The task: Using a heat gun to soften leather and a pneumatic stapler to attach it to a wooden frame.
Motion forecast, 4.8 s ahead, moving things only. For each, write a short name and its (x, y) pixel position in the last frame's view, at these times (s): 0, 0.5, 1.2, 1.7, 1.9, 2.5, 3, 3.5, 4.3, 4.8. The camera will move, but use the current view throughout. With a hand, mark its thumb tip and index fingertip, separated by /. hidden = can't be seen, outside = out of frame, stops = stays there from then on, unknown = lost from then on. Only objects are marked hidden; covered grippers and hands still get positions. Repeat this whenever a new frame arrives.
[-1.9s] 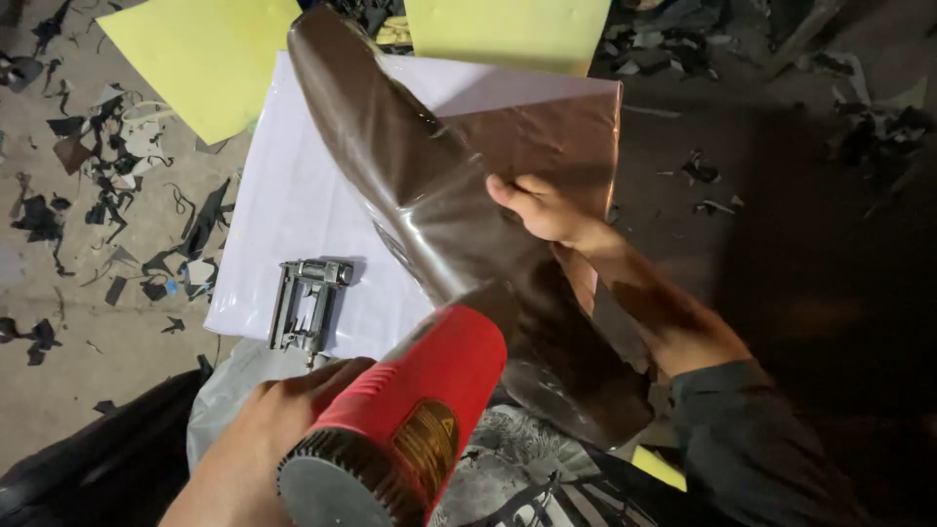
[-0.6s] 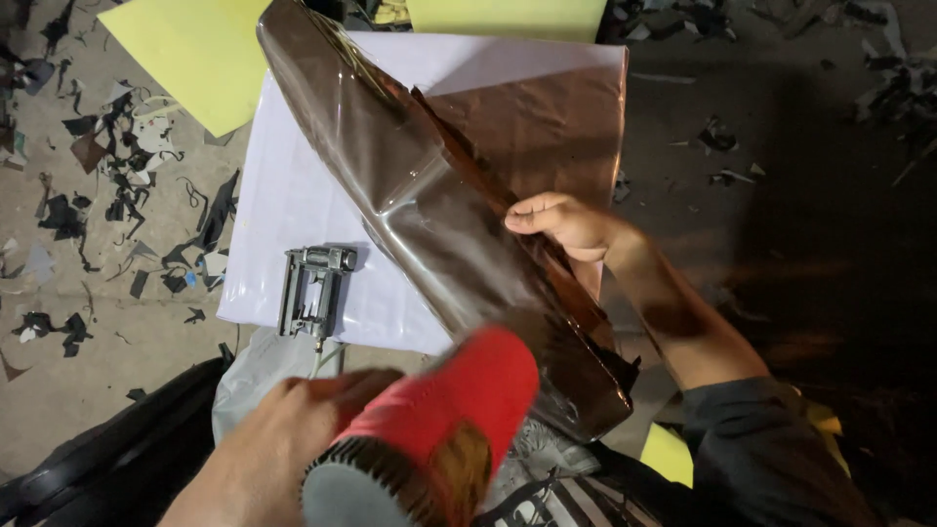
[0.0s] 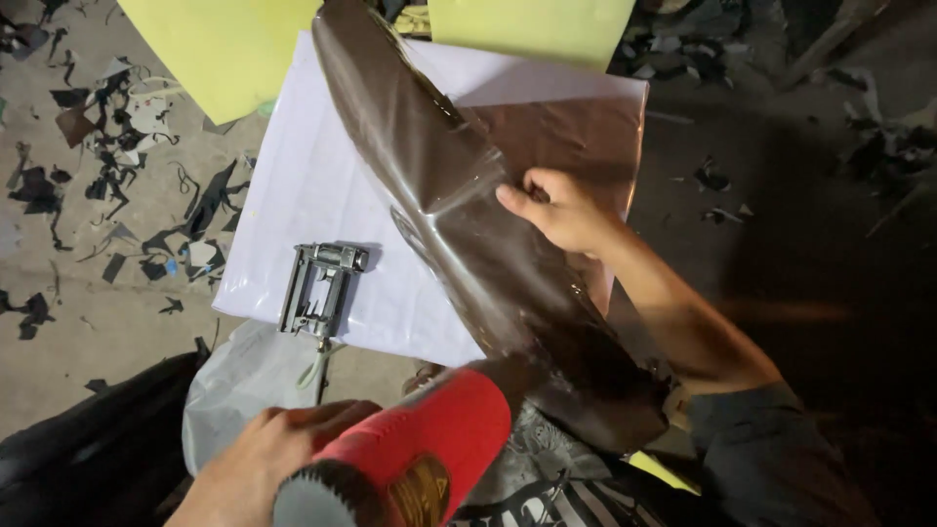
red heat gun: (410, 451) (301, 308) (265, 95) (281, 61) (296, 80) (290, 55) (237, 40) (225, 82) (234, 216) (330, 306)
wooden seat frame covered in brown leather: (480, 234) (487, 237) (484, 239) (475, 235) (473, 236) (479, 231) (485, 235) (493, 229) (501, 224) (488, 236)
left hand: (354, 466)/(385, 416) (284, 362)/(291, 273) (281, 167)/(264, 128) (293, 124)/(277, 92) (312, 140)/(299, 100) (292, 110)/(268, 78) (249, 107)/(233, 88) (234, 148)/(218, 114) (231, 269)/(217, 227) (267, 343)/(302, 313)
right hand: (500, 191)/(530, 208) (485, 141)/(501, 177) (485, 156)/(489, 171) (486, 160)/(483, 178) (482, 158)/(480, 179) (488, 161)/(491, 176) (499, 158)/(494, 173) (509, 161)/(524, 191) (526, 178)/(556, 203) (503, 169)/(547, 192)

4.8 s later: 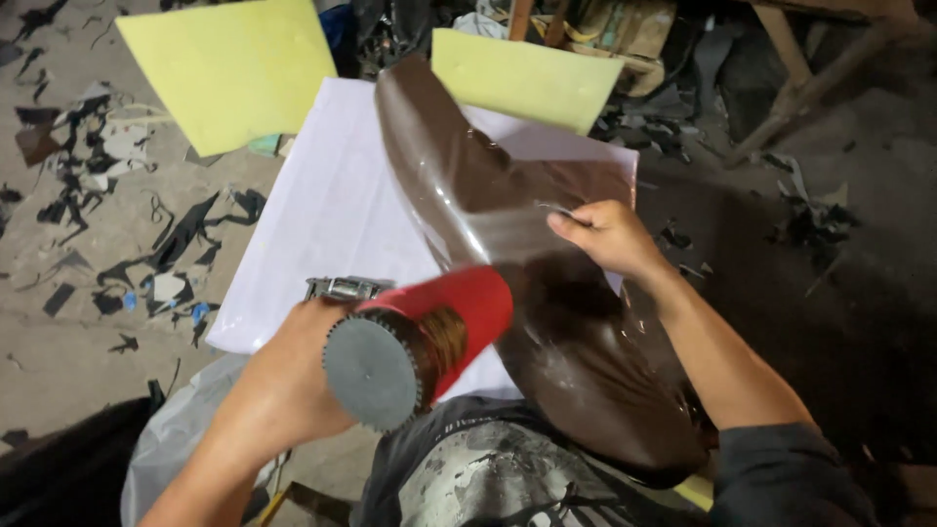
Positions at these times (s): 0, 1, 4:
red heat gun: (427, 334) (548, 467) (341, 197)
left hand: (367, 369)/(398, 341) (492, 517)/(520, 415) (335, 263)/(306, 250)
right hand: (551, 218)/(592, 240) (519, 228)/(568, 247) (467, 167)/(484, 197)

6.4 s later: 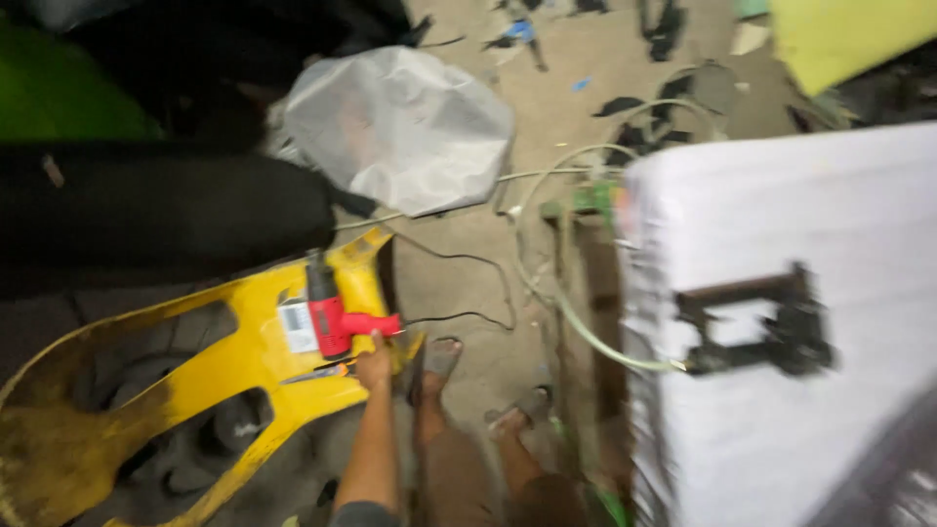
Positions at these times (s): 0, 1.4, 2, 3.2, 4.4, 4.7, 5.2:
wooden seat frame covered in brown leather: (886, 483) outside outside outside outside outside outside
left hand: (377, 327)/(375, 357) outside outside outside outside outside outside
right hand: (876, 320)/(869, 316) outside outside outside outside outside outside

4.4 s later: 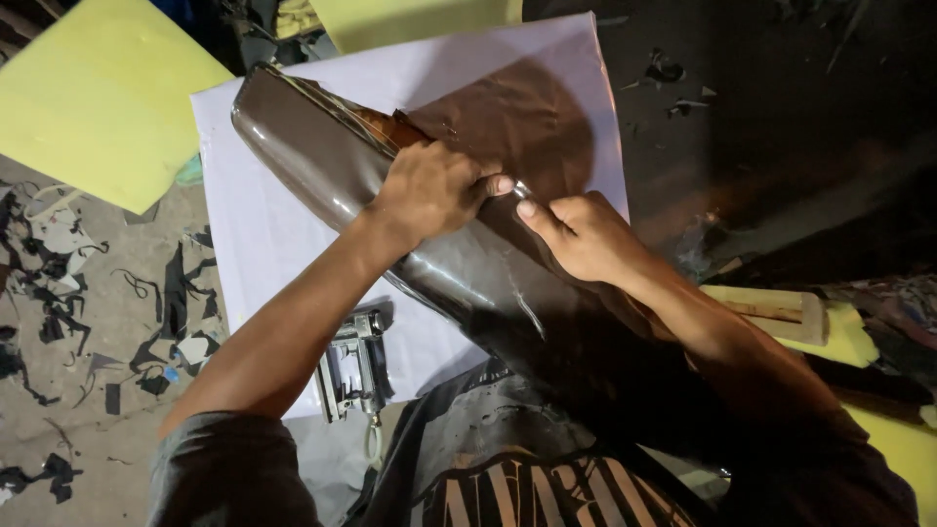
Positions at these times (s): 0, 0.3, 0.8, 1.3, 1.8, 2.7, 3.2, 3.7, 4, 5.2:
wooden seat frame covered in brown leather: (490, 263) (488, 257) (486, 255) (511, 240) (554, 196) (416, 311) (424, 338) (435, 334) (429, 326) (428, 249)
metal pneumatic stapler: (353, 362) (353, 362) (353, 362) (353, 362) (353, 362) (314, 441) (324, 514) (341, 487) (286, 474) (327, 361)
left hand: (507, 188)/(483, 185) (482, 166)/(472, 173) (507, 149)/(506, 126) (429, 355)/(405, 352) (449, 367)/(425, 370) (344, 462)/(344, 449) outside/(350, 523) outside/(356, 505) (301, 503)/(283, 481) (423, 202)/(426, 177)
right hand: (523, 206)/(561, 244) (534, 197)/(562, 236) (519, 202)/(539, 236) (536, 173)/(557, 191) (593, 122)/(604, 150) (449, 334)/(474, 359) (365, 414)/(397, 425) (370, 450)/(377, 420) (376, 407)/(404, 412) (403, 198)/(426, 197)

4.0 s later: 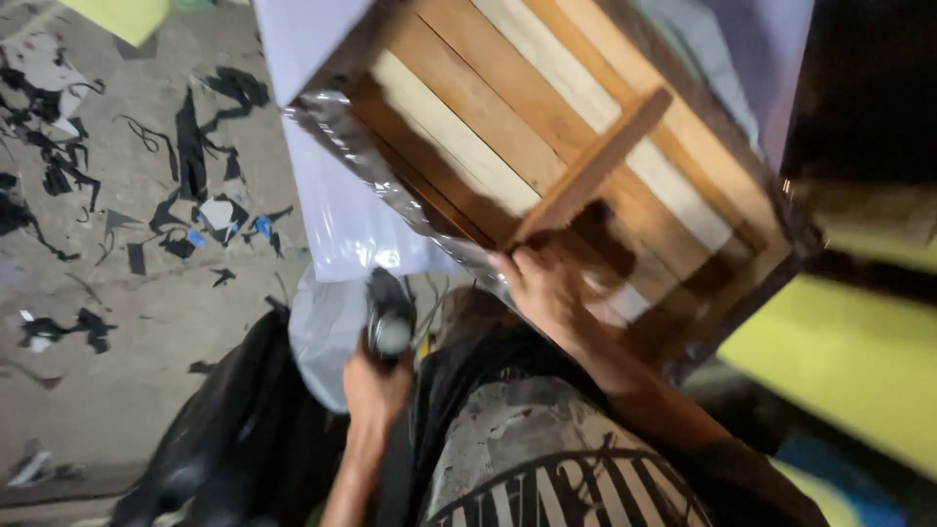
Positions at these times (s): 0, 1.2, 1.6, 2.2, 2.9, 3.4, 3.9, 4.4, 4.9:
wooden seat frame covered in brown leather: (564, 168) (656, 21) (657, 11) (664, 2) (667, 16) (658, 45) (718, 1) outside outside
metal pneumatic stapler: (388, 322) (414, 211) stops
left hand: (405, 352)/(379, 331) outside outside outside outside outside outside outside outside
right hand: (492, 258)/(520, 268) outside outside outside outside outside outside outside outside

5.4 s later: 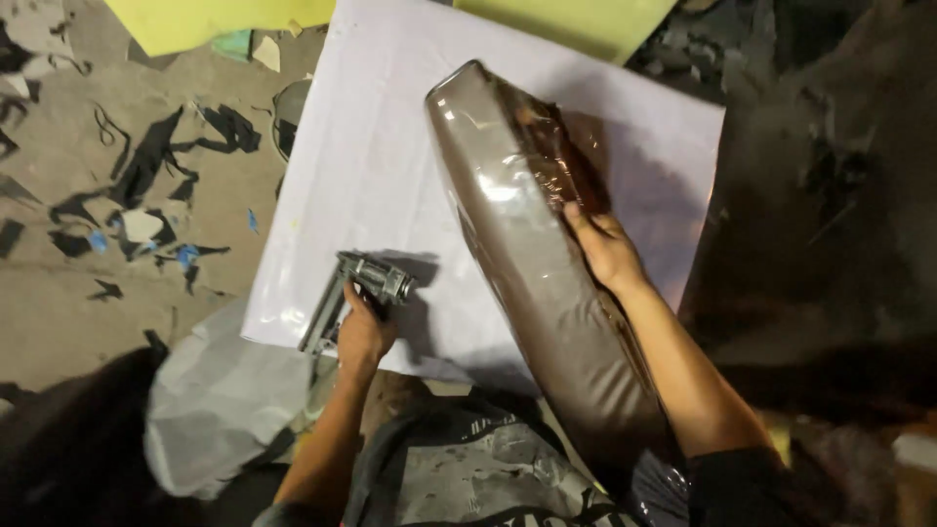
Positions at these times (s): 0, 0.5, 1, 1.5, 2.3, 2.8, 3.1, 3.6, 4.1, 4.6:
wooden seat frame covered in brown leather: (556, 278) (517, 296) (523, 309) (526, 305) (501, 313) (544, 302) (536, 299) (528, 284) (506, 290) (501, 298)
metal pneumatic stapler: (359, 297) (321, 386) (348, 357) (372, 403) (293, 292) (293, 292) (293, 292) (293, 292) (293, 292) (314, 304)
left hand: (389, 325)/(352, 287) (341, 423)/(339, 406) (368, 400)/(367, 379) (365, 444)/(371, 427) (346, 295)/(298, 255) (471, 225)/(471, 181) (504, 237)/(489, 215) (494, 218)/(487, 208) (445, 187)/(452, 166) (355, 325)/(314, 299)
right hand: (564, 205)/(560, 229) (405, 291)/(433, 314) (390, 298)/(395, 319) (393, 293)/(421, 319) (494, 363)/(489, 312) (516, 213)/(535, 236) (508, 196)/(512, 215) (511, 225)/(536, 253) (503, 220)/(531, 250) (444, 262)/(462, 297)

